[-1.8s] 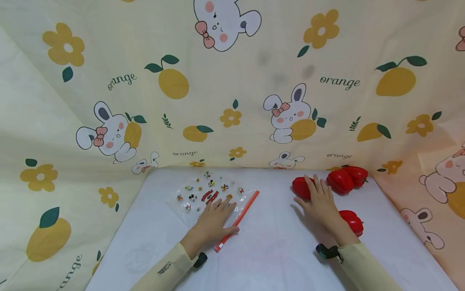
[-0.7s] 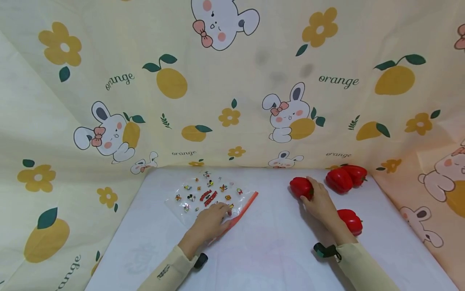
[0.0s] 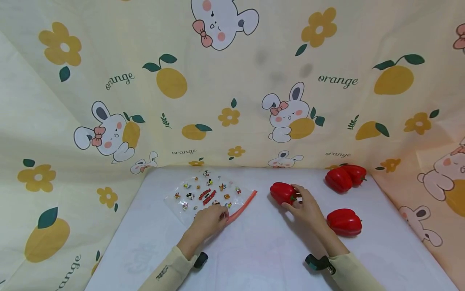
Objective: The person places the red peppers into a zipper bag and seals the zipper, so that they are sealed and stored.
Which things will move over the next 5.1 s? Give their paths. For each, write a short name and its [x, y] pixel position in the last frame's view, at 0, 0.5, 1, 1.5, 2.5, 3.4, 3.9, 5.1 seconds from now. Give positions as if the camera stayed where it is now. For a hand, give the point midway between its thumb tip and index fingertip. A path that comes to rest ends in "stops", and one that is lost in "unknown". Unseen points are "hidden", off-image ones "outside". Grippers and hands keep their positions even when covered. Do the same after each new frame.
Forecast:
red bell pepper: [283, 193] [267, 200] [253, 204] [250, 209] [241, 214] [235, 210] [230, 208] hidden
left hand: [232, 219] [233, 217] [235, 215] [235, 212] [237, 206] stops
right hand: [292, 195] [276, 202] [263, 208] [259, 212] [252, 215] [241, 212] [237, 209] [255, 212]

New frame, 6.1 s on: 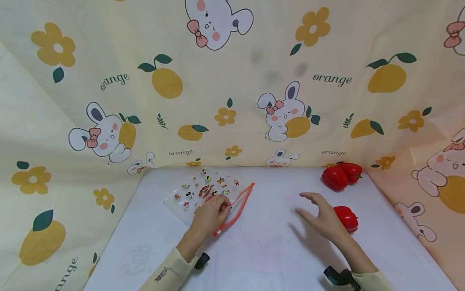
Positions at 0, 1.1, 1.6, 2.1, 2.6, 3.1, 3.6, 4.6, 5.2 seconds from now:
red bell pepper: [342, 219] [339, 219] [337, 220] [329, 218] [307, 215] [287, 213] [266, 213] [243, 213] [237, 212]
right hand: [303, 202] [335, 212] [338, 218] [334, 218] [313, 215] [293, 213] [273, 214] [249, 211] [249, 214]

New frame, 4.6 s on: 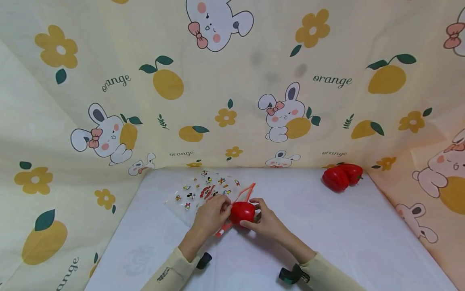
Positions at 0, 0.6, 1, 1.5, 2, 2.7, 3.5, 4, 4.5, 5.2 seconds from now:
red bell pepper: [243, 213] [238, 213] [234, 213] [231, 212] [229, 210] hidden hidden hidden hidden hidden
right hand: [250, 212] [249, 214] [245, 213] [240, 213] [237, 211] [234, 210] [246, 211] [257, 210] [272, 208] [304, 195]

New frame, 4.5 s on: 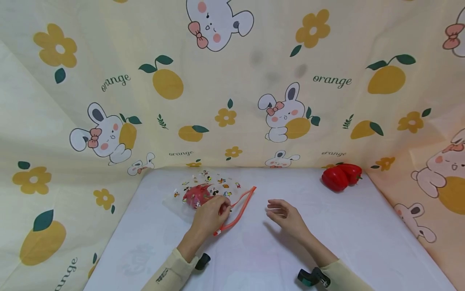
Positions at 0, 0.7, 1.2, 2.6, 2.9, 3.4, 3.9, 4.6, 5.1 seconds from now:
red bell pepper: [334, 179] [334, 179] [334, 179] [335, 179] [333, 178] [320, 181] [304, 184] [281, 193] [267, 199]
right hand: [272, 208] [303, 195] [328, 185] [346, 181] [344, 182] [329, 182] [313, 186] [290, 195] [277, 201]

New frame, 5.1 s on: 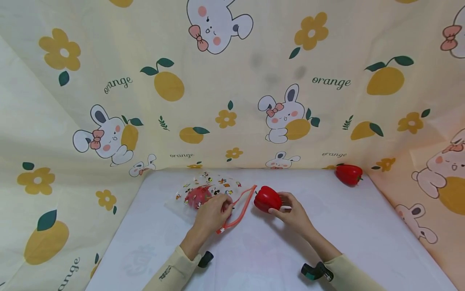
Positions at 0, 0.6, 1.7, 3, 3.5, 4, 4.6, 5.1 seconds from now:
red bell pepper: [267, 200] [254, 202] [247, 199] [237, 193] [232, 192] stops
right hand: [278, 202] [265, 205] [255, 200] [252, 197] [249, 196] [252, 199] [266, 199] [289, 193]

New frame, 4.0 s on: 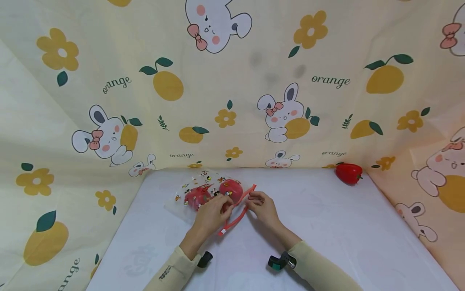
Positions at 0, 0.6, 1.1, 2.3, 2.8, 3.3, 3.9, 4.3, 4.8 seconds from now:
red bell pepper: [349, 174] [349, 174] [349, 174] [349, 174] [349, 174] [348, 173] [349, 176] [343, 174] [324, 174]
right hand: [252, 198] [266, 198] [289, 193] [344, 167] [355, 168] [352, 170] [358, 174] [351, 173] [332, 174]

